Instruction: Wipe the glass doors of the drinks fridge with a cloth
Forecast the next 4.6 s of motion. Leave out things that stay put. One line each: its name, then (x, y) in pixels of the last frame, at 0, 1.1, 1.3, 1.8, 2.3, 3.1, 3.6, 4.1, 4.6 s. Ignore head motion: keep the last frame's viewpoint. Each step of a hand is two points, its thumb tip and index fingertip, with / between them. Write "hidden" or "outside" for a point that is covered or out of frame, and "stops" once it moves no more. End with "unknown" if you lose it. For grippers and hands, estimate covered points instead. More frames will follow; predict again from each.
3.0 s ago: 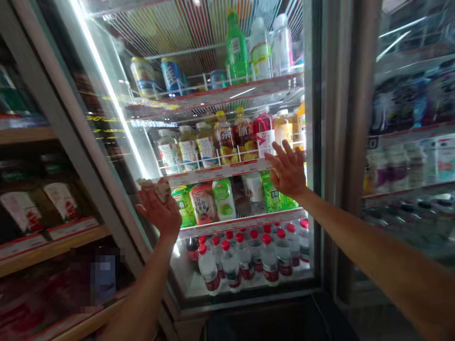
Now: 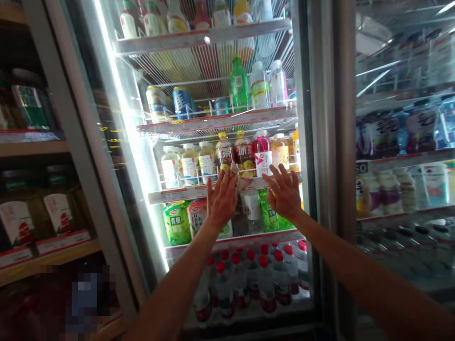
small beige cloth: (233, 180) (222, 174) (202, 175) (202, 167) (214, 160) (139, 156) (198, 144) (232, 150) (233, 151)
left hand: (232, 192)/(233, 175) (223, 187)/(221, 170) (202, 184)/(197, 169) (204, 177)/(200, 161) (213, 175)/(211, 157) (159, 161)/(140, 146) (198, 156)/(196, 138) (222, 159)/(226, 141) (226, 158)/(228, 139)

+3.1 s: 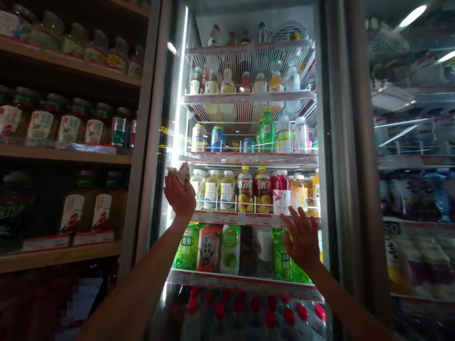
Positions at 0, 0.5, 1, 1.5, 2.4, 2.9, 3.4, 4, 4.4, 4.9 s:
small beige cloth: (181, 176) (228, 174) (256, 185) (257, 186) (180, 155) (204, 138) (254, 139) (226, 113) (249, 98) (238, 79)
left hand: (194, 183)/(183, 169) (226, 184)/(227, 169) (246, 191)/(253, 176) (250, 191)/(254, 175) (190, 161)/(180, 149) (209, 149)/(205, 135) (247, 144)/(248, 129) (224, 118)/(224, 106) (239, 105)/(239, 89) (231, 89)/(232, 68)
right hand: (285, 231)/(281, 215) (285, 231)/(281, 214) (285, 231)/(281, 214) (285, 231)/(281, 214) (280, 179)/(280, 163) (286, 156)/(290, 140) (287, 151)/(291, 137) (265, 105)/(268, 92) (272, 88)/(272, 69) (273, 84)/(275, 61)

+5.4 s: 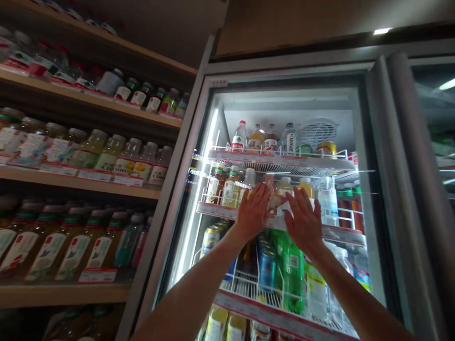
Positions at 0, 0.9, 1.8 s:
small beige cloth: (272, 199) (227, 170) (227, 188)
left hand: (261, 204)/(264, 187) (228, 178)/(227, 163) (230, 203)/(224, 178)
right hand: (288, 210)/(286, 192) (299, 215)/(299, 197) (225, 195)/(228, 179)

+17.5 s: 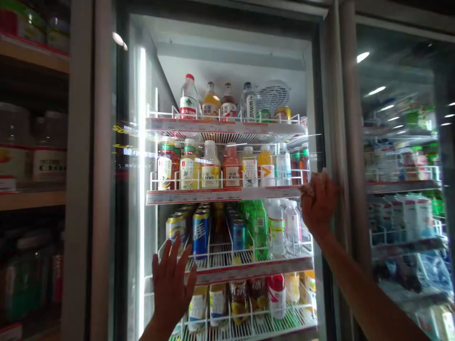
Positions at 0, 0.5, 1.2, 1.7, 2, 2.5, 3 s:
small beige cloth: (314, 188) (247, 193) (247, 181) (189, 161) (183, 163) (210, 177) (228, 177)
left hand: (191, 265)/(192, 246) (257, 214)/(255, 192) (248, 197)/(252, 177) (199, 176)/(195, 159) (186, 182)/(189, 165) (205, 195)/(215, 178) (223, 195)/(237, 182)
right hand: (305, 194)/(309, 176) (255, 224)/(265, 197) (292, 186)/(301, 166) (285, 182)/(290, 162) (266, 163)/(271, 146) (269, 167)/(275, 151) (271, 167)/(276, 152)

